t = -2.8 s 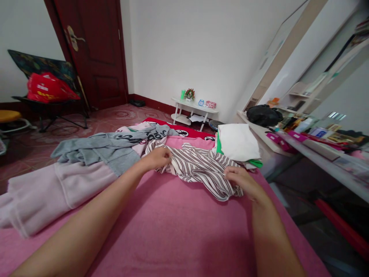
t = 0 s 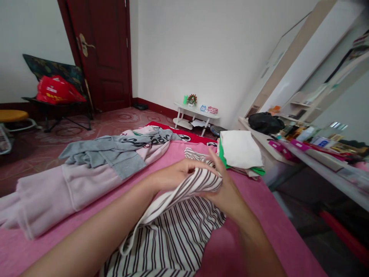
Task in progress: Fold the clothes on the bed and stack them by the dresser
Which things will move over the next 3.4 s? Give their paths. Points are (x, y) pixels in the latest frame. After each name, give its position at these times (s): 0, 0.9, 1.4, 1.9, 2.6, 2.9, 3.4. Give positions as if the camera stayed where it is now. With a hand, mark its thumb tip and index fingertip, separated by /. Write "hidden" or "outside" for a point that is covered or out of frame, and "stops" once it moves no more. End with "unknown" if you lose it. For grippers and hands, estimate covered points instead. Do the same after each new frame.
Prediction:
black-and-white striped T-shirt: (173, 227) (233, 179) (204, 181) (180, 182) (179, 180) (184, 177) (180, 178)
left hand: (207, 179)/(215, 172) (216, 220)/(218, 209) unknown
right hand: (198, 187)/(205, 155) (280, 165)/(290, 157) unknown

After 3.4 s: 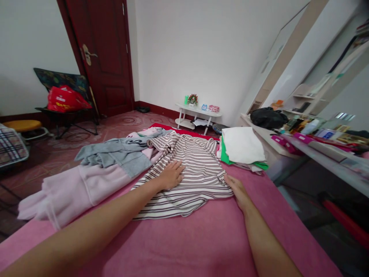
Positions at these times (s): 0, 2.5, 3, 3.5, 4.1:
black-and-white striped T-shirt: (184, 175) (190, 205) (197, 201) (198, 206) (177, 188)
left hand: (183, 176)/(185, 167) (200, 191)/(202, 178) (200, 191)/(201, 178) unknown
right hand: (224, 175)/(218, 175) (250, 172)/(256, 172) (224, 170)/(230, 169) (261, 176)/(262, 173) (214, 154)/(214, 155)

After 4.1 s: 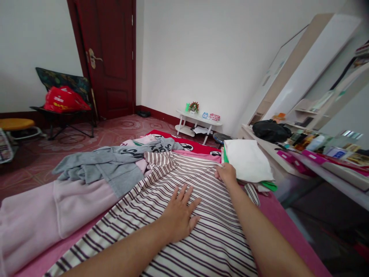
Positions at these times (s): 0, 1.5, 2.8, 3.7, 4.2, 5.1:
black-and-white striped T-shirt: (173, 208) (174, 208) (184, 210) (186, 214) (185, 215) (184, 221)
left hand: (201, 217)/(202, 199) (172, 152)/(173, 155) (186, 161)/(181, 152) (188, 154)/(186, 154) (187, 155)/(187, 156) (198, 180)/(197, 170)
right hand: (216, 169)/(216, 170) (216, 171)/(215, 165) (212, 173)/(215, 168) (219, 167)/(219, 167) (210, 176)/(210, 176) (202, 175)/(205, 168)

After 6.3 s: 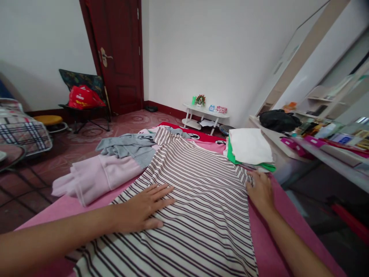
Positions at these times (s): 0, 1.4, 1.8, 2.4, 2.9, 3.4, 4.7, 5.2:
black-and-white striped T-shirt: (187, 204) (174, 194) (176, 185) (200, 181) (201, 192) (201, 201) (203, 194) (208, 186)
right hand: (249, 182)/(247, 174) (162, 144)/(165, 137) (162, 141)/(162, 137) (202, 151)/(209, 146) (207, 155)/(207, 151) (209, 166)/(208, 161) (176, 251)/(170, 242) (191, 219)/(189, 215)

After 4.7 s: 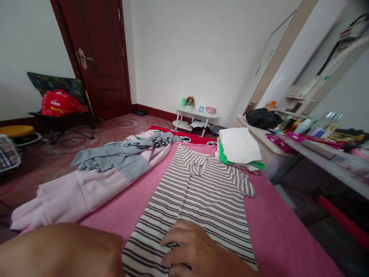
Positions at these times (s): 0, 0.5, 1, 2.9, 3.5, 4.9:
black-and-white striped T-shirt: (196, 204) (202, 192) (201, 206) (187, 189) stops
right hand: outside/(163, 267) (186, 234)/(183, 228) (231, 167)/(231, 166) unknown

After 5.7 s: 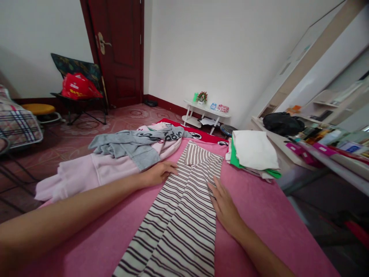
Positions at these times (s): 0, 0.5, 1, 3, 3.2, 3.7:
black-and-white striped T-shirt: (186, 206) (192, 197) (201, 169) (203, 181) (244, 146) (202, 168)
right hand: (214, 199)/(207, 185) (204, 242)/(197, 243) (216, 179)/(220, 170) (230, 158)/(231, 158) (271, 145)/(273, 141) unknown

